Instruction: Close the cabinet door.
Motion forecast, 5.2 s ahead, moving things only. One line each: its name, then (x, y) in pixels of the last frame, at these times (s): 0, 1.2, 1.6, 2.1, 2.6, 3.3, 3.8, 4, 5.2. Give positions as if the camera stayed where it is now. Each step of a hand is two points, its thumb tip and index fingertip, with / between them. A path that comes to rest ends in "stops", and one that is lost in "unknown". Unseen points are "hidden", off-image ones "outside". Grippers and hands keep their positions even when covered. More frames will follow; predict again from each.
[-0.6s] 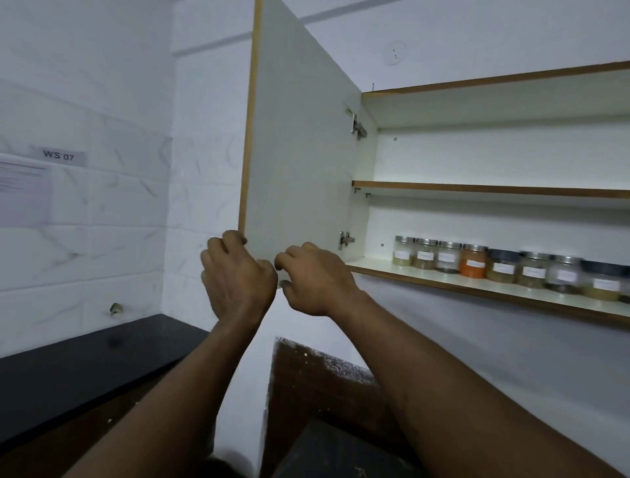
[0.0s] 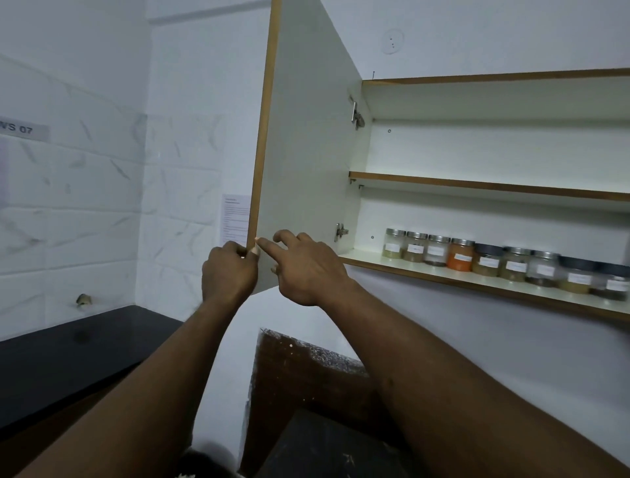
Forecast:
wood-grain cabinet door: (307, 148) (415, 171) (415, 174) (407, 180) (403, 184) (407, 181) stops
left hand: (253, 244)/(248, 253) (477, 297)/(461, 251) (469, 290)/(466, 248) (440, 288)/(452, 255) (444, 289)/(450, 253) outside outside outside (602, 308)/outside
right hand: (273, 265)/(259, 234) (474, 279)/(470, 250) (473, 281)/(476, 253) (464, 277)/(470, 252) (474, 282)/(476, 258) outside outside outside (591, 314)/outside

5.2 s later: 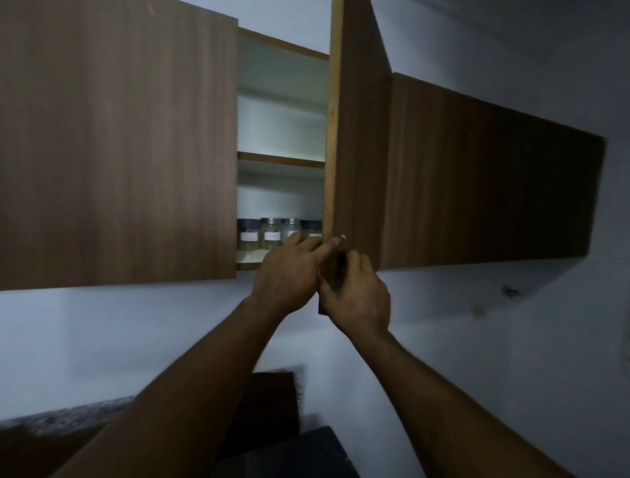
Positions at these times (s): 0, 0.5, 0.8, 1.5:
wood-grain cabinet door: (356, 158) (328, 158) (301, 156) (295, 154)
left hand: (322, 266)/(337, 234) (258, 280)/(266, 242) (245, 285)/(257, 246) (237, 296)/(249, 254)
right hand: (315, 274)/(339, 258) (266, 269)/(275, 247) (255, 280)/(258, 243) (253, 282)/(255, 250)

